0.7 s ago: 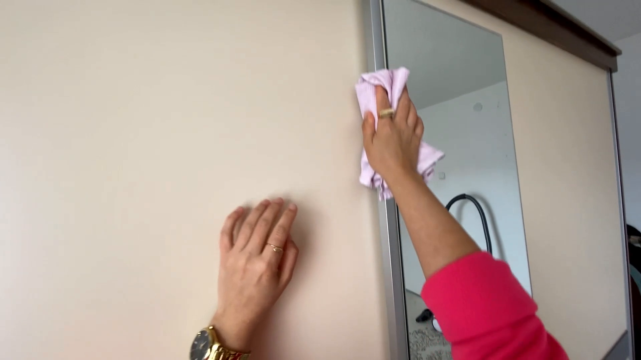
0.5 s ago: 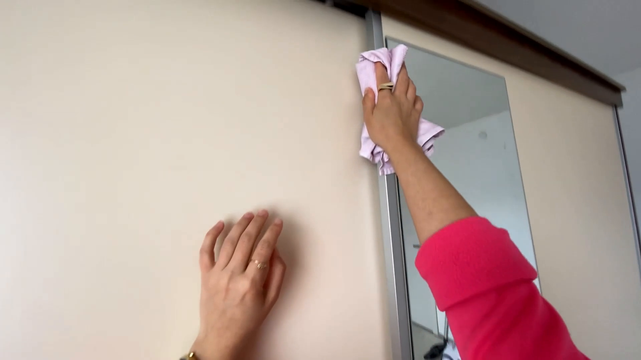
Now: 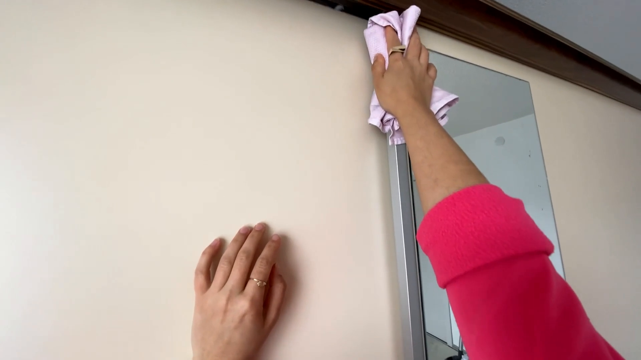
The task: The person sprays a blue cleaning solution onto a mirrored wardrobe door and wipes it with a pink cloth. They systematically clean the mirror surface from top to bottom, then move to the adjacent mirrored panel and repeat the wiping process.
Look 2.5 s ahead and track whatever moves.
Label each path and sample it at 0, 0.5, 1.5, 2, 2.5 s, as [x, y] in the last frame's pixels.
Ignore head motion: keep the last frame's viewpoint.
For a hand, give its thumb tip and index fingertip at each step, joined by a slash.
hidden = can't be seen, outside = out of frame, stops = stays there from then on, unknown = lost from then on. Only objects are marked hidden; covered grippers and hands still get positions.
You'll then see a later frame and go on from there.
pink cloth: [403, 72] [409, 119] outside outside outside
left hand: [271, 264]/[276, 237] [262, 289]/[270, 266] outside outside outside
right hand: [379, 56]/[389, 33] [384, 102]/[395, 67] outside outside outside

